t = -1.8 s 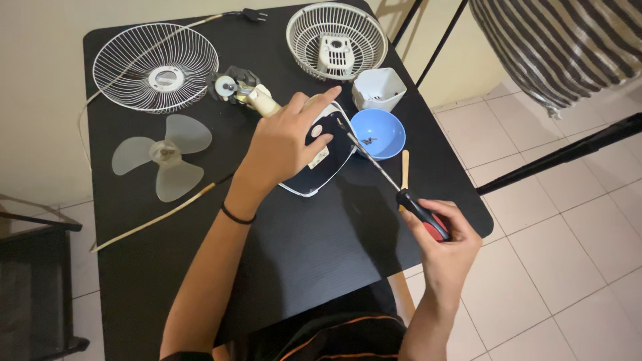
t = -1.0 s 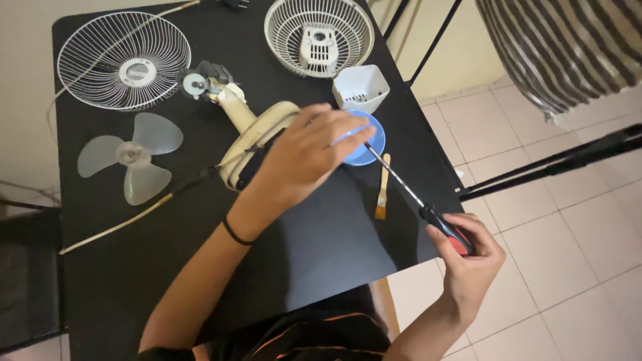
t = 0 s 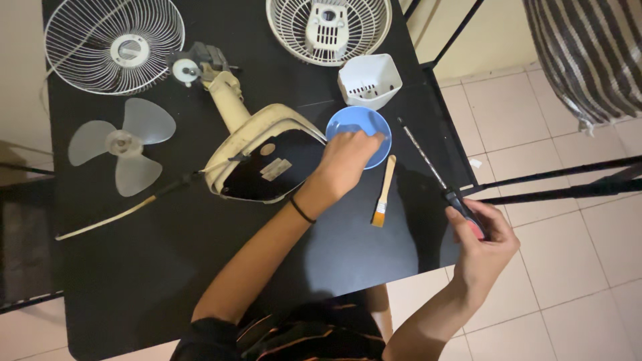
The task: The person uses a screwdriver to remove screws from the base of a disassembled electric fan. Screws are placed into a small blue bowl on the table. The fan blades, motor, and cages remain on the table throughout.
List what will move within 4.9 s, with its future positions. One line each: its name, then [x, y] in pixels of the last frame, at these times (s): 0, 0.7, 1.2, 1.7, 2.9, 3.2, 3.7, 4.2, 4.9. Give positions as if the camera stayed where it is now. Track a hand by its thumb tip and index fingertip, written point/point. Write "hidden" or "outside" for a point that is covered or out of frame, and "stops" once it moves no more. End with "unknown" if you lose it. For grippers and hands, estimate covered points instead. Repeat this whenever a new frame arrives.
black and red screwdriver: [447, 191] [447, 178] [375, 137] [329, 119] [335, 137] [352, 128] outside outside outside
cream fan base with neck and motor: [257, 140] [257, 140] [257, 140] [237, 146] [252, 146] [233, 150] [256, 141] [264, 135] [258, 140]
left hand: [363, 148]/[381, 135] [342, 178]/[342, 158] [250, 201]/[217, 169] [235, 178]/[222, 146] [240, 163]/[213, 116] [257, 169]/[212, 106] [261, 174]/[231, 115] [262, 176]/[236, 119] [264, 179]/[243, 137]
right hand: [450, 211]/[465, 201] [465, 204]/[467, 191] [374, 157]/[363, 157] [327, 143]/[314, 135] [336, 155]/[327, 164] [348, 136]/[338, 142] [219, 70]/[256, 29] [189, 57]/[199, 8] [191, 38]/outside

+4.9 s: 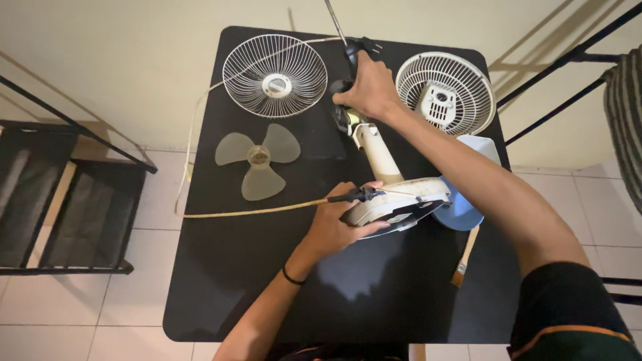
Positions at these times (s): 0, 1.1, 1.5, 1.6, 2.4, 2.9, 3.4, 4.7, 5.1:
black and red screwdriver: [348, 46] [481, 249] [444, 271] [440, 270] [418, 291] [423, 292] [440, 302] [441, 316] [442, 316]
cream fan base with neck and motor: [391, 193] [393, 191] [392, 193] [393, 196] [400, 195] [400, 197] [402, 204] [397, 205] [397, 207]
left hand: [384, 226]/[379, 187] [389, 222]/[373, 190] [389, 224]/[375, 194] [388, 226]/[375, 196] [373, 232]/[363, 198] [375, 235]/[365, 200] [384, 247]/[373, 212] [381, 243]/[367, 202] [372, 254]/[358, 233]
right hand: [337, 99]/[359, 72] [484, 271]/[475, 266] [444, 288]/[445, 285] [440, 290]/[440, 287] [422, 312]/[423, 303] [427, 312]/[428, 303] [459, 332]/[455, 307] [449, 339]/[466, 326] [447, 337]/[467, 330]

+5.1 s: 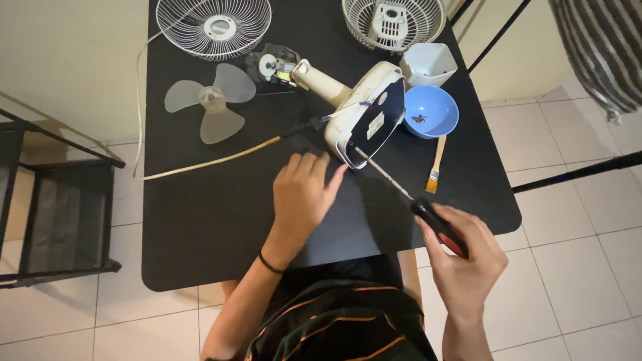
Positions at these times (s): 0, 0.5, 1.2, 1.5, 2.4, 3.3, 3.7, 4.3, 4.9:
left hand: [344, 168]/[327, 150] [396, 204]/[410, 188] [341, 179]/[355, 95] [345, 168]/[350, 84] [347, 159]/[354, 112] [339, 160]/[351, 116] stops
right hand: [420, 219]/[436, 207] [424, 231]/[437, 216] [442, 236]/[445, 219] [438, 239]/[449, 218] [423, 246]/[451, 222] [437, 241]/[457, 226] [454, 236]/[468, 220] [446, 228]/[467, 206] [456, 221]/[472, 205]

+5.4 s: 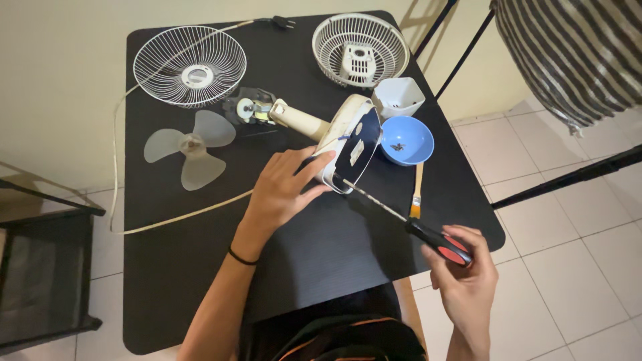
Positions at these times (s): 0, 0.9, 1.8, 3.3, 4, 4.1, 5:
black and red screwdriver: [410, 223] [410, 223] [406, 219] [395, 223] [406, 215] [405, 216] [410, 220]
right hand: [426, 252]/[445, 230] [432, 254]/[450, 238] [467, 242]/[455, 220] [426, 248]/[447, 223] [440, 240]/[438, 224] [450, 235]/[443, 219] [449, 240]/[455, 221]

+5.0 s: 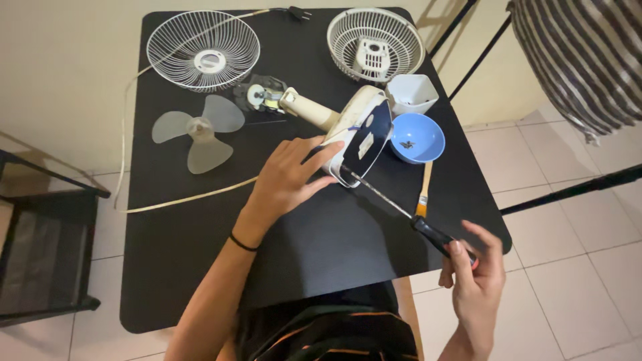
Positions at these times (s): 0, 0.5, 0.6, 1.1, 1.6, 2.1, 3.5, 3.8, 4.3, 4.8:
right hand: [455, 242]/[462, 224] [445, 240]/[458, 227] [469, 242]/[463, 229] [454, 244]/[462, 228] [464, 242]/[455, 233] [445, 256]/[462, 236] [467, 249]/[450, 240] [454, 253]/[458, 234] [446, 254]/[465, 234] [432, 254]/[451, 237]

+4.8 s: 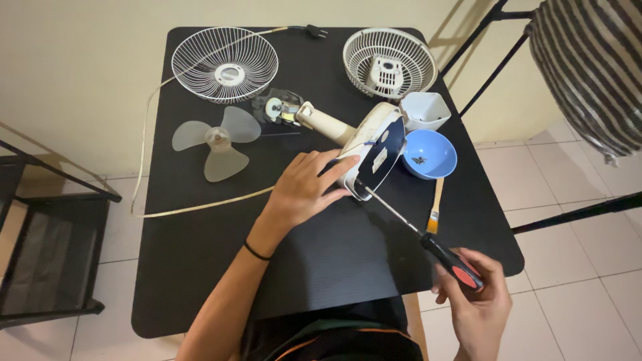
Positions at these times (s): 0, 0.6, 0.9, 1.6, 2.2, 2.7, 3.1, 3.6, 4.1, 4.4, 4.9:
right hand: [442, 269]/[462, 252] [454, 271]/[475, 252] [452, 271]/[468, 257] [450, 278]/[473, 256] [464, 274]/[470, 258] [450, 274]/[463, 255] [439, 274]/[452, 256] [456, 265]/[470, 247] [439, 271]/[462, 255] [455, 271]/[475, 254] [450, 274]/[471, 254]

